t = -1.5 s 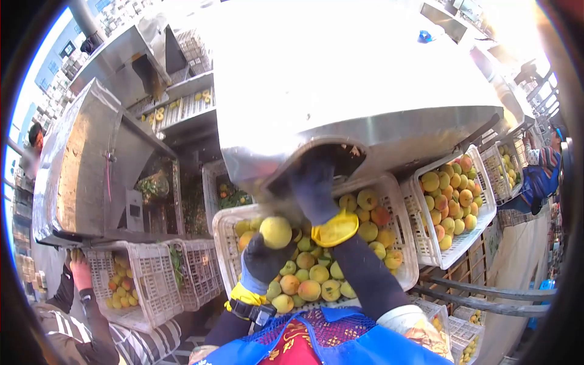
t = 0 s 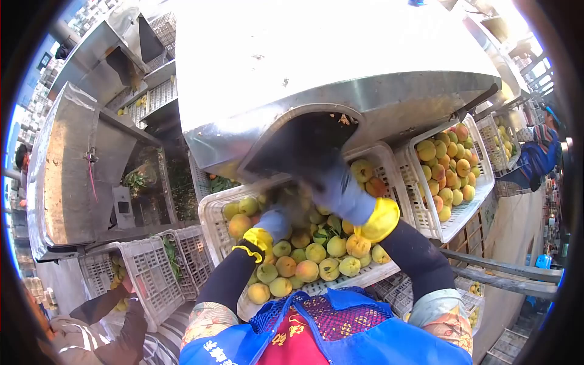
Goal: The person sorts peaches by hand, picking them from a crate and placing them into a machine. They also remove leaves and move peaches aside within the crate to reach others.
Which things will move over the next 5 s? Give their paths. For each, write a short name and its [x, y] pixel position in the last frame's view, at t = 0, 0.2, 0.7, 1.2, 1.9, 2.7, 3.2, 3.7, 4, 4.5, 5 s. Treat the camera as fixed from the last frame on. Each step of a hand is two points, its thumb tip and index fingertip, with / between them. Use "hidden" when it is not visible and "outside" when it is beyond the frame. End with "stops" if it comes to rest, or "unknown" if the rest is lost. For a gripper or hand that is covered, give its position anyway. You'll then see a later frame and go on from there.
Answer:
yellow peach: hidden [308, 188] [310, 207] [292, 187] hidden hidden hidden hidden hidden hidden hidden
yellow peach: hidden hidden [281, 215] [258, 211] [289, 184] hidden hidden hidden hidden hidden hidden
green leaf sprig: hidden hidden hidden hidden hidden hidden hidden hidden hidden [322, 192] [321, 212]
left hand: [285, 226]/[290, 213] [289, 219]/[292, 210] [270, 219]/[286, 201] [250, 215]/[262, 198] [286, 215]/[289, 199] [328, 248]/[325, 240] [256, 221]/[258, 204] [312, 238]/[321, 231] [288, 232]/[296, 227] [255, 231]/[259, 210] [279, 235]/[281, 210]
right hand: [298, 184]/[291, 164] [323, 205]/[315, 193] [312, 224]/[309, 188] [282, 205]/[302, 161] [280, 199]/[298, 154] [348, 267]/[343, 241] [375, 240]/[360, 219] [377, 237]/[363, 218] [362, 229]/[355, 205] [324, 234]/[317, 224] [332, 214]/[336, 206]

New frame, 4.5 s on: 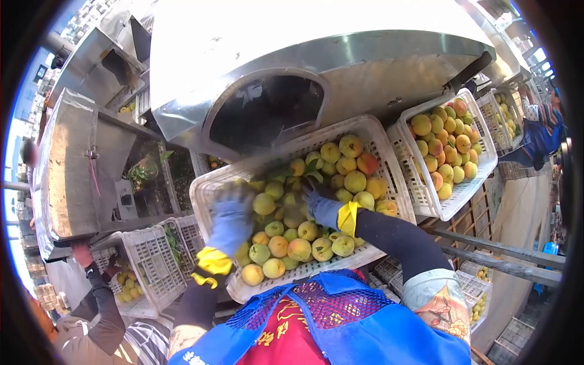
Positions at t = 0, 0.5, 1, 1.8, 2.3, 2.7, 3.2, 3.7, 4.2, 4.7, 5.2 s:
green leaf sprig: [313, 170] [306, 187] [196, 189] [213, 202] stops
green leaf: hidden hidden hidden [325, 192] [228, 170] hidden hidden hidden hidden hidden hidden
yellow-orange blushed peach: hidden hidden hidden hidden [266, 217] [280, 207] [256, 208] [238, 191] [248, 179] [262, 135] hidden
yellow-orange peach: hidden hidden hidden hidden [327, 203] [329, 200] [285, 196] [268, 155] hidden hidden hidden
left hand: [244, 210]/[246, 188] [270, 215]/[271, 189] [271, 215]/[268, 190] [269, 219]/[268, 195] [274, 219]/[269, 206] [280, 208]/[282, 196] [235, 214]/[263, 191] [217, 196]/[241, 169] [263, 192]/[249, 165] [269, 198]/[267, 182] [317, 195]/[315, 174]
right hand: [317, 213]/[309, 203] [316, 187]/[321, 181] [312, 212]/[304, 200] [327, 200]/[327, 197] [334, 202]/[321, 198] [346, 211]/[335, 207] [286, 218]/[290, 173] [258, 176]/[280, 128] [247, 153]/[260, 117] [253, 148]/[264, 115] [334, 152]/[351, 126]

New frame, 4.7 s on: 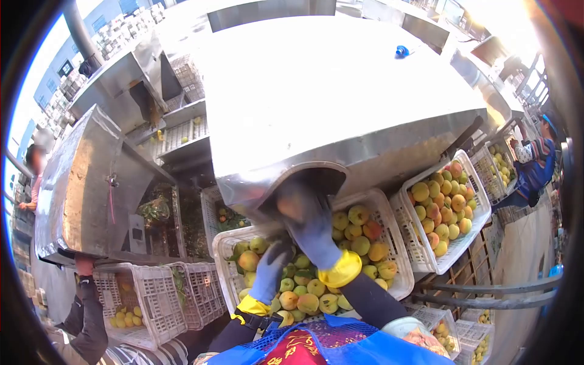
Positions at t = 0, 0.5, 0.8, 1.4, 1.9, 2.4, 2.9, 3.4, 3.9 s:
yellow peach: hidden [357, 212] [355, 219] [306, 230] hidden hidden hidden hidden hidden
yellow-green peach: hidden hidden hidden [276, 236] [284, 231] [297, 206] hidden hidden hidden
left hand: [289, 257]/[287, 243] [326, 257]/[325, 238] [331, 253]/[328, 239] [259, 243]/[279, 225] [271, 231]/[285, 223] [303, 255]/[299, 233] [256, 319]/[265, 307] [286, 352]/[300, 338] outside/[313, 362]
right hand: [281, 215]/[294, 189] [345, 220]/[360, 198] [346, 231]/[359, 202] [294, 248]/[315, 206] [281, 194]/[288, 174] [288, 219]/[305, 185] [317, 269]/[305, 252] [339, 344]/[326, 334] outside/[334, 349]

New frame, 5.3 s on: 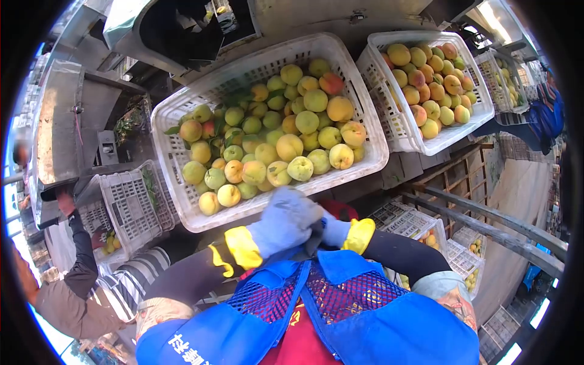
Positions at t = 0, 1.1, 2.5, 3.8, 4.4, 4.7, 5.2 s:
pale yellow peach: [341, 156] [341, 156] [341, 156] [247, 100] [222, 72] [212, 51] hidden
golden orange peach: [289, 147] [289, 147] [289, 147] [236, 129] [217, 112] [202, 95] [196, 94]
left hand: [306, 230]/[315, 217] [329, 255]/[340, 248] [298, 225]/[301, 217] [229, 110]/[237, 101] [203, 85]/[214, 85] [211, 96]/[197, 72] [190, 91]/[199, 77]
right hand: [294, 222]/[286, 216] outside [365, 176]/[353, 160] [229, 92]/[233, 66] [205, 86]/[219, 41] [201, 60]/[213, 25] [169, 67]/[185, 29]

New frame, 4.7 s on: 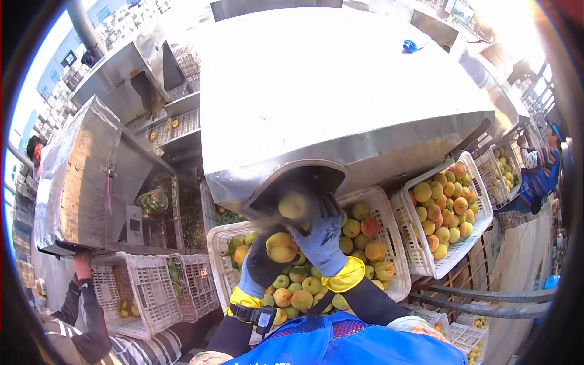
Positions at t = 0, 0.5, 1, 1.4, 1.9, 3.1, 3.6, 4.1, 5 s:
yellow-green peach: hidden hidden hidden hidden [270, 252] [288, 232] hidden hidden hidden
left hand: [293, 253]/[283, 230] [276, 246]/[277, 227] [291, 277]/[290, 258] [300, 316]/[312, 294] [254, 251]/[277, 237] [276, 244]/[271, 223] [289, 261]/[292, 244] [288, 255]/[278, 239] [276, 250]/[286, 243]
right hand: [288, 220]/[306, 191] [270, 231]/[282, 191] [277, 197]/[290, 172] [308, 252]/[304, 230] [290, 264]/[295, 225] [276, 252]/[296, 206] [290, 204]/[293, 179] [300, 237]/[310, 219] [304, 240]/[318, 208]

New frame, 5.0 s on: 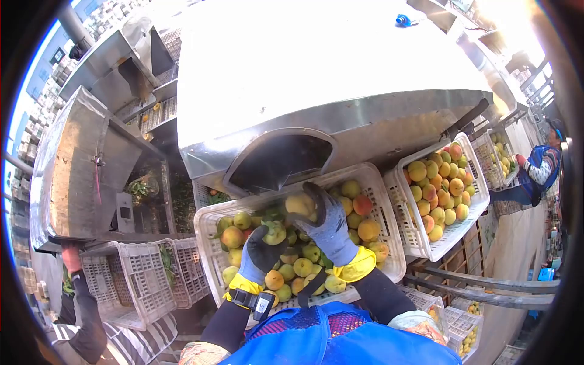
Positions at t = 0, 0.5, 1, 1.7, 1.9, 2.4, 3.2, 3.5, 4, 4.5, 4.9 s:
green peach: [274, 232] [266, 224] [276, 208] hidden hidden hidden hidden hidden hidden hidden hidden
green peach: hidden hidden hidden hidden [312, 201] [298, 215] [280, 215] [275, 189] hidden hidden hidden
yellow-green peach: hidden hidden hidden hidden [287, 234] [272, 222] [252, 220] [251, 216] [256, 219] hidden hidden
left hand: [264, 230]/[274, 222] [266, 229]/[267, 213] [272, 231]/[262, 212] [296, 243]/[289, 230] [296, 239]/[280, 221] [260, 219]/[279, 209] [268, 225]/[266, 205] [233, 220]/[257, 203] [267, 227]/[253, 199] [247, 237]/[230, 220] [252, 234]/[238, 224]
right hand: [292, 219]/[307, 185] [271, 166]/[271, 146] [265, 226]/[282, 181] [293, 220]/[296, 196] [303, 215]/[319, 193] [297, 229]/[306, 205] [267, 234]/[290, 181] [274, 204]/[283, 164] [257, 228]/[263, 186] [272, 170]/[281, 145] [292, 215]/[305, 195]

